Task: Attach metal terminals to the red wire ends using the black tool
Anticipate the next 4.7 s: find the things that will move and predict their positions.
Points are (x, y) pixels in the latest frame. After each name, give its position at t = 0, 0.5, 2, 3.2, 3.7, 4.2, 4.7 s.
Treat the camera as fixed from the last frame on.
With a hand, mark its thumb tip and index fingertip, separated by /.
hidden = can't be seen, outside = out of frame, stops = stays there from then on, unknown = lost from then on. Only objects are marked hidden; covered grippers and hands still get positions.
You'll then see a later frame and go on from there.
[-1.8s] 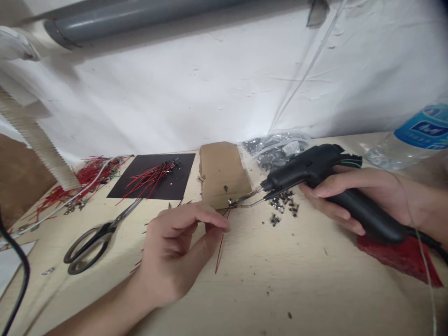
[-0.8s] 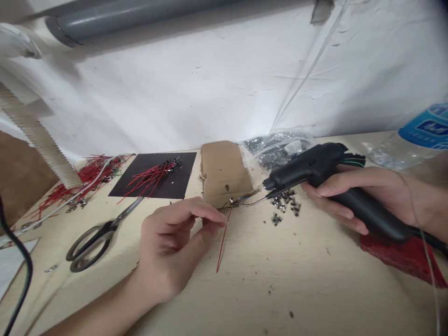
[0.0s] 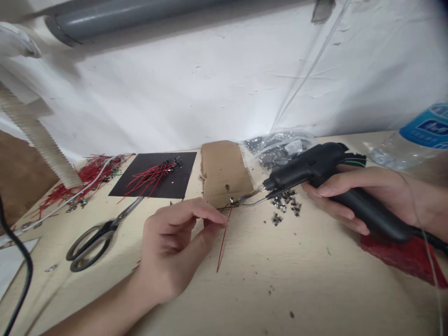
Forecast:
short red wire: (223, 242) (223, 241) (223, 242) (223, 241) (223, 242) (223, 242) (228, 215)
left hand: (217, 222)/(228, 229) (220, 225)/(231, 231) (219, 226)/(232, 231) (219, 226)/(234, 230) (219, 226)/(234, 232) (218, 224)/(232, 230) (222, 238)/(238, 237)

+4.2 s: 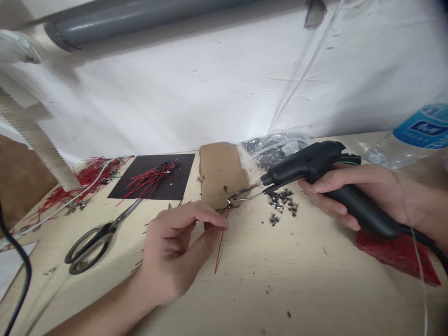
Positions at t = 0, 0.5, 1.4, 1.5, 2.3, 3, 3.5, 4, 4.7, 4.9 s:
short red wire: (221, 243) (225, 216) (224, 215) (224, 215) (224, 215) (223, 215) (223, 215) (223, 215) hidden hidden
left hand: (216, 225)/(229, 231) (220, 239)/(235, 238) (220, 240)/(238, 239) (220, 240)/(237, 240) (221, 236)/(239, 239) (220, 237)/(238, 240) (221, 237)/(239, 240) (221, 239)/(239, 243) (223, 247)/(246, 250) (224, 245)/(246, 249)

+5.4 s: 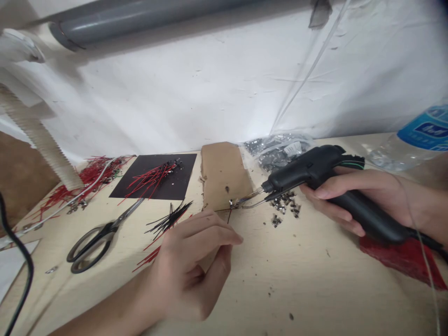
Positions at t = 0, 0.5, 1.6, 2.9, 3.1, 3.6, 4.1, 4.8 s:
short black wire: (229, 217) (229, 217) (229, 216) (230, 215) (230, 214) (225, 205) (225, 185) hidden
left hand: (225, 246)/(247, 250) (225, 245)/(245, 247) (226, 245)/(247, 246) (224, 242)/(248, 243) (224, 244)/(247, 245) (217, 227)/(237, 221) (214, 203)/(221, 194) (216, 209)/(226, 204)

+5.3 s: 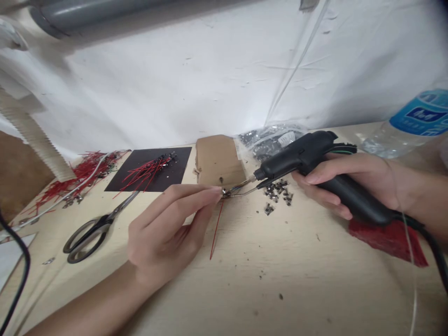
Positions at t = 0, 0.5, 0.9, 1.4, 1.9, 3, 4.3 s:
left hand: (211, 198)/(220, 193) (213, 198)/(225, 194) (216, 197)/(228, 195) (217, 198)/(229, 197) stops

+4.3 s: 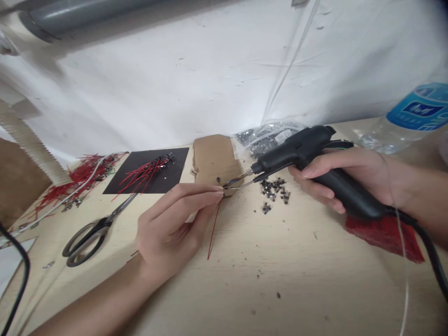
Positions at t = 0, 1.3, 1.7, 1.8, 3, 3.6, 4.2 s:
short red wire: (214, 230) (214, 230) (214, 230) (214, 230) (214, 230) (214, 230) (218, 210)
left hand: (213, 200)/(224, 200) (209, 196)/(220, 198) (202, 192)/(211, 190) (202, 192)/(211, 189) (202, 196)/(212, 193) (203, 203)/(216, 198) (213, 218)/(213, 226)

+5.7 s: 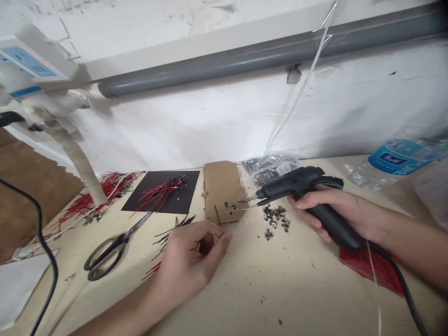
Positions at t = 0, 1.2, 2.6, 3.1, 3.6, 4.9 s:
black soldering gun: (306, 189) (307, 188) (306, 190) (315, 184) (314, 188) (315, 190)
short red wire: (228, 227) (228, 226) (220, 227) (219, 227) (223, 232) (226, 236)
small metal terminal: (233, 206) (234, 210) (223, 210) stops
left hand: (226, 235)/(223, 247) (220, 233)/(220, 239) (220, 235)/(214, 246) (218, 237)/(213, 250) (221, 240)/(216, 253) (224, 247)/(219, 254)
right hand: (294, 201)/(292, 206) (295, 201)/(293, 208) (294, 201)/(292, 207) (308, 197)/(309, 207) (309, 207)/(316, 220) (312, 211)/(316, 224)

